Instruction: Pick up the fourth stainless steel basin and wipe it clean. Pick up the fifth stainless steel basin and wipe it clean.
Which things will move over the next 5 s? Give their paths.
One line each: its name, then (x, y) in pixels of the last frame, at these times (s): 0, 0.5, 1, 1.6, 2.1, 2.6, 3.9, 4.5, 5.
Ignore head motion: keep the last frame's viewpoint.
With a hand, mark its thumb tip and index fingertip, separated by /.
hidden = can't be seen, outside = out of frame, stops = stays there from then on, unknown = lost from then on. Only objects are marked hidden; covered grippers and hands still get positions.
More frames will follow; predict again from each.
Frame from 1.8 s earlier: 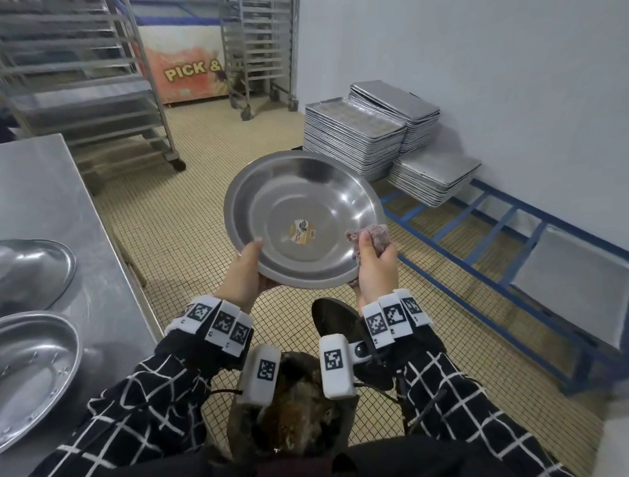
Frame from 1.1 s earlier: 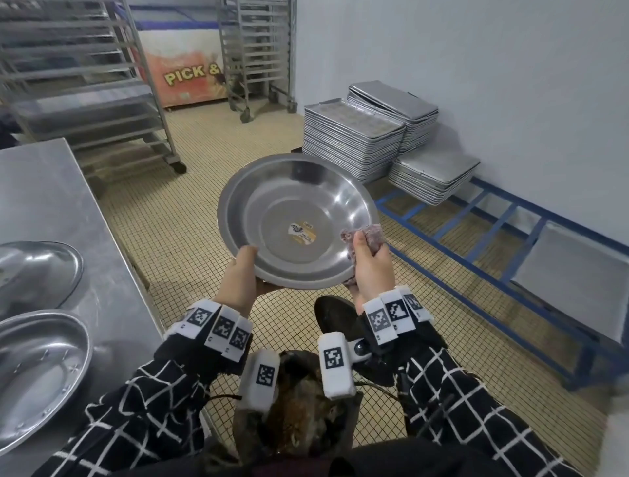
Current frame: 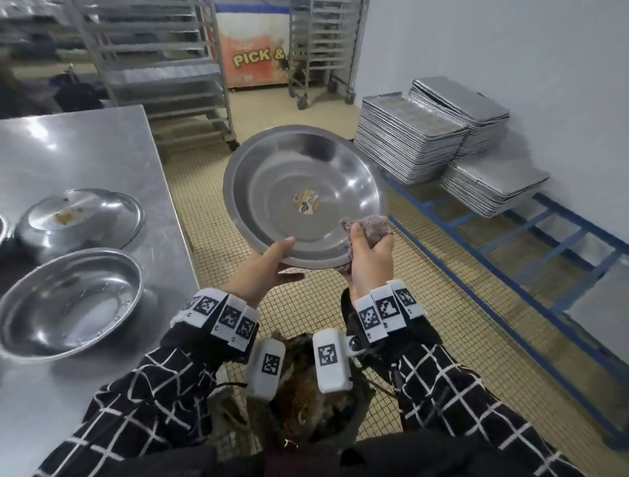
large shallow steel basin with sticker: (306, 197) (159, 266) outside outside outside outside outside stops
smaller steel basin with sticker: (79, 220) (79, 220) (79, 220) (79, 220) (79, 220) (79, 220) (85, 233) (110, 238) (91, 222)
grey-pink wiping cloth: (368, 228) (245, 247) outside outside outside outside (93, 193) (113, 190) (104, 174)
left hand: (291, 240)/(296, 242) (44, 296)/(83, 294) outside outside outside outside (18, 242)/(19, 250) (38, 220)/(28, 250) outside/(24, 226)
right hand: (352, 226)/(361, 230) (236, 248)/(243, 249) outside outside outside outside (97, 186)/(102, 188) (111, 185)/(119, 190) (104, 169)/(114, 176)

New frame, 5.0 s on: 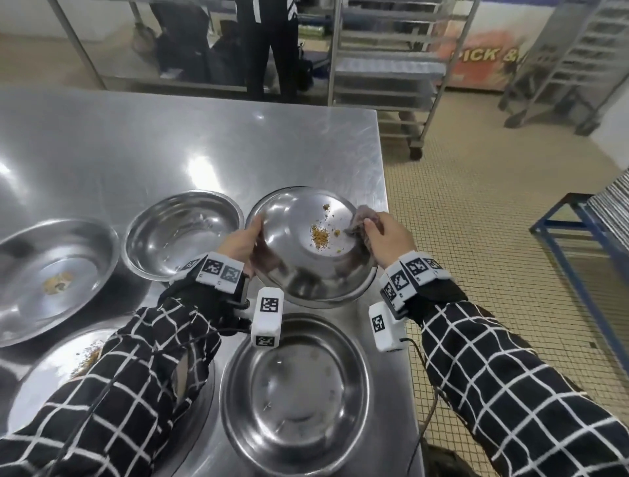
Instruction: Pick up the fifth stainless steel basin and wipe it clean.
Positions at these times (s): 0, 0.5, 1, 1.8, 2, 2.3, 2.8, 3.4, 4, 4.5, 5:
smaller steel basin with sticker: (313, 244) (386, 262) (506, 359) (472, 356) (462, 349) (469, 343) (473, 342) (503, 380) (529, 375) (522, 381) (524, 386)
grey-pink wiping cloth: (363, 219) (464, 277) outside outside outside outside outside outside outside outside outside
left hand: (265, 213)/(270, 243) (308, 241)/(316, 250) (470, 330)/(462, 336) (505, 383)/(479, 373) (501, 383)/(475, 377) (527, 382)/(520, 396) (536, 385)/(528, 392) (590, 435)/(609, 457) outside outside outside
right hand: (369, 218)/(369, 223) (477, 272)/(481, 281) outside outside outside outside outside outside outside outside outside

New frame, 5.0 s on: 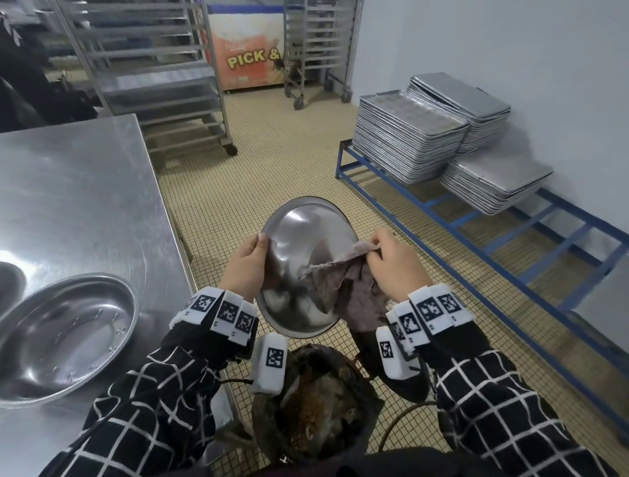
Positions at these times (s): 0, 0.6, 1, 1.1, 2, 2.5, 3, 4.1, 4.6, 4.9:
smaller steel basin with sticker: (305, 264) (307, 257) (302, 245) (304, 244) (309, 282) (304, 273) (315, 282) (314, 293) (316, 276) (310, 280)
grey-pink wiping cloth: (353, 286) (356, 239) (354, 264) (344, 256) (330, 240) (338, 253) (362, 243) (333, 242) (364, 258) (351, 236)
left hand: (265, 233)/(278, 241) (273, 229)/(287, 238) (252, 221)/(269, 227) (255, 222)/(272, 230) (287, 237)/(294, 256) (269, 226)/(277, 248) (279, 226)/(288, 251) (301, 242)/(298, 262) (283, 229)/(286, 253) (304, 235)/(304, 251)
right hand: (373, 246)/(369, 245) (318, 262)/(326, 228) (321, 284)/(331, 250) (305, 285)/(313, 249) (325, 262)/(327, 235) (343, 264)/(345, 242) (370, 243)/(369, 231) (337, 258)/(335, 239) (364, 265)/(374, 241) (322, 263)/(340, 232)

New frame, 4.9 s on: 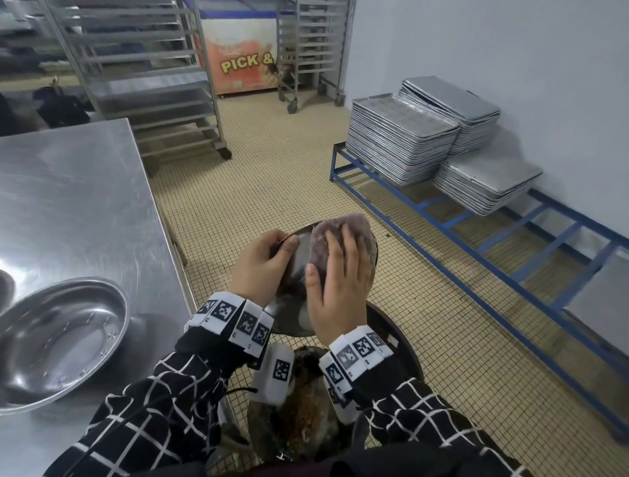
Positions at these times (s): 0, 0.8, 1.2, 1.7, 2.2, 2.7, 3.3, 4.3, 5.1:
smaller steel basin with sticker: (302, 280) (317, 291) (315, 299) (308, 278) (313, 272) (318, 275) (328, 305) (313, 270) (316, 269)
grey-pink wiping cloth: (341, 236) (374, 252) (344, 237) (343, 228) (354, 234) (382, 253) (349, 250) (353, 234) (384, 244)
left hand: (294, 236)/(295, 252) (290, 255)/(292, 246) (301, 250)/(299, 270) (294, 231)/(297, 252) (289, 230)/(289, 255) (277, 229)/(285, 247) (310, 254)/(311, 267) (282, 222)/(296, 249) (268, 228)/(270, 233)
right hand: (313, 264)/(331, 233) (368, 250)/(366, 247) (339, 244)/(347, 230) (328, 257)/(341, 229) (337, 258)/(348, 231) (386, 253)/(381, 244) (348, 252)/(352, 258) (326, 266)/(340, 236) (383, 242)/(377, 241)

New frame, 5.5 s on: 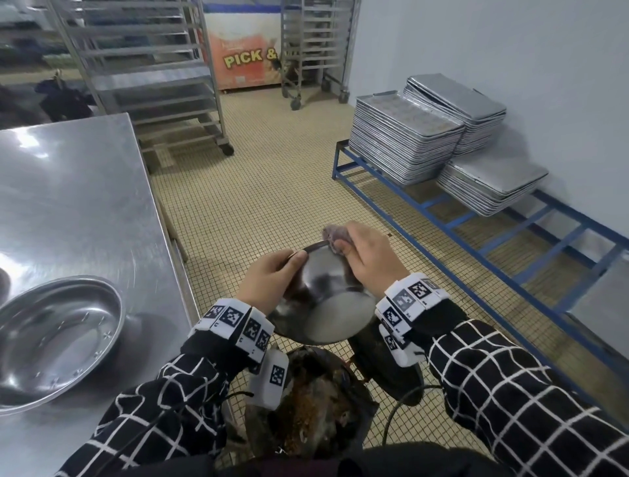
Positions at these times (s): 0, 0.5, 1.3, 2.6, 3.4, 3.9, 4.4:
smaller steel basin with sticker: (322, 295) (312, 267) (316, 261) (327, 213) (356, 254) (340, 245) (342, 242)
grey-pink wiping cloth: (335, 235) (364, 214) (370, 223) (370, 297) (349, 222) (343, 269) (358, 230)
left hand: (304, 250)/(306, 266) (273, 221)/(281, 243) (276, 225)/(284, 240) (288, 236)/(283, 226) (319, 222)/(323, 233) (304, 217)/(308, 225) (303, 213)/(308, 218)
right hand: (340, 242)/(340, 231) (349, 234)/(360, 214) (365, 229)/(375, 218) (389, 257)/(377, 263) (348, 246)/(340, 232) (352, 286)/(342, 279) (361, 257)/(355, 242)

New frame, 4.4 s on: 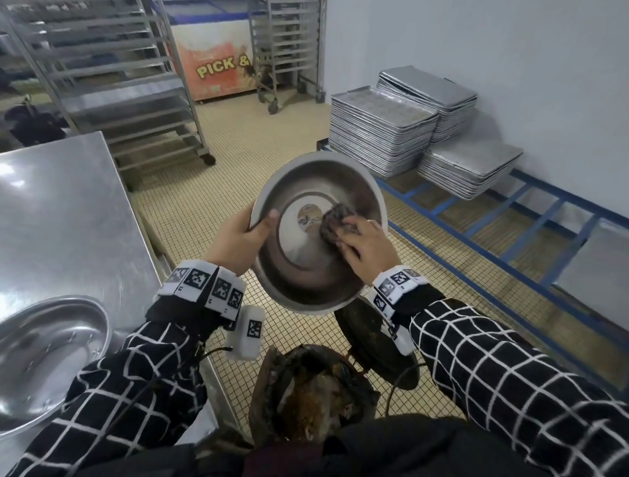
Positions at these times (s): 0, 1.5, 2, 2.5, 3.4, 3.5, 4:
smaller steel basin with sticker: (317, 233) (302, 208) (312, 250) (307, 200) (297, 213) (295, 206) (292, 213)
grey-pink wiping cloth: (336, 222) (335, 248) (385, 221) (388, 223) (335, 224) (327, 229) (380, 215)
left hand: (276, 209)/(282, 213) (258, 204)/(268, 203) (260, 229)/(268, 229) (280, 240)/(278, 231) (253, 212)/(261, 214) (250, 207)/(254, 205) (243, 214)/(251, 219)
right hand: (341, 248)/(335, 233) (323, 279)/(321, 258) (369, 228)/(376, 231) (372, 223)/(374, 227) (322, 257)/(327, 236) (314, 259)/(314, 242) (362, 230)/(362, 222)

